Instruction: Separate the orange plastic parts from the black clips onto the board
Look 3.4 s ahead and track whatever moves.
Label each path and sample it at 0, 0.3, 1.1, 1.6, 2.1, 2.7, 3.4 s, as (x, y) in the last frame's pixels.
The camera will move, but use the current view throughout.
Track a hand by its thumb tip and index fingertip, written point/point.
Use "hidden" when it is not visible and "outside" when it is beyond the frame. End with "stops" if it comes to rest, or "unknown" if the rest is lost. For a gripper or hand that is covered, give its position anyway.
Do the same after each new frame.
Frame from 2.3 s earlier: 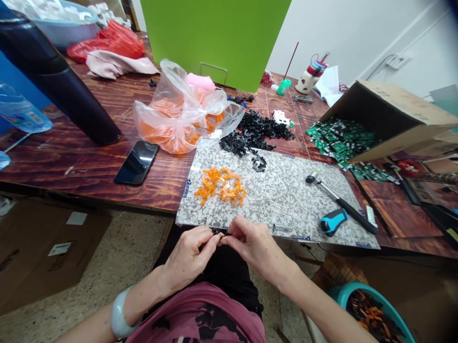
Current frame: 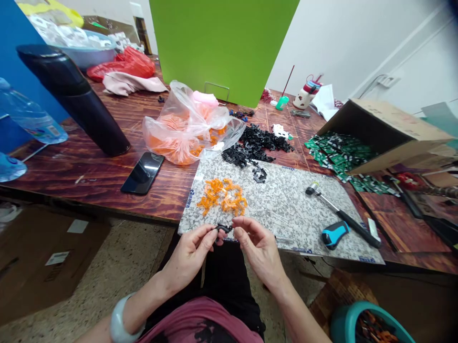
black plastic clip: (224, 228) (220, 236) (218, 225) (215, 221) (216, 225) (215, 225) (216, 231)
curved orange plastic part: hidden hidden (239, 188) (243, 183) (260, 198) (258, 200) (218, 227)
left hand: (218, 233)/(224, 241) (218, 241)/(218, 255) (214, 228)/(219, 237) (212, 224)/(217, 232) (212, 226)/(215, 237) (209, 226)/(214, 238) (217, 236)/(221, 246)
right hand: (233, 231)/(229, 226) (224, 239)/(221, 240) (244, 190)/(244, 194) (247, 184)/(249, 188) (263, 191)/(262, 194) (263, 198)/(261, 200) (230, 231)/(223, 226)

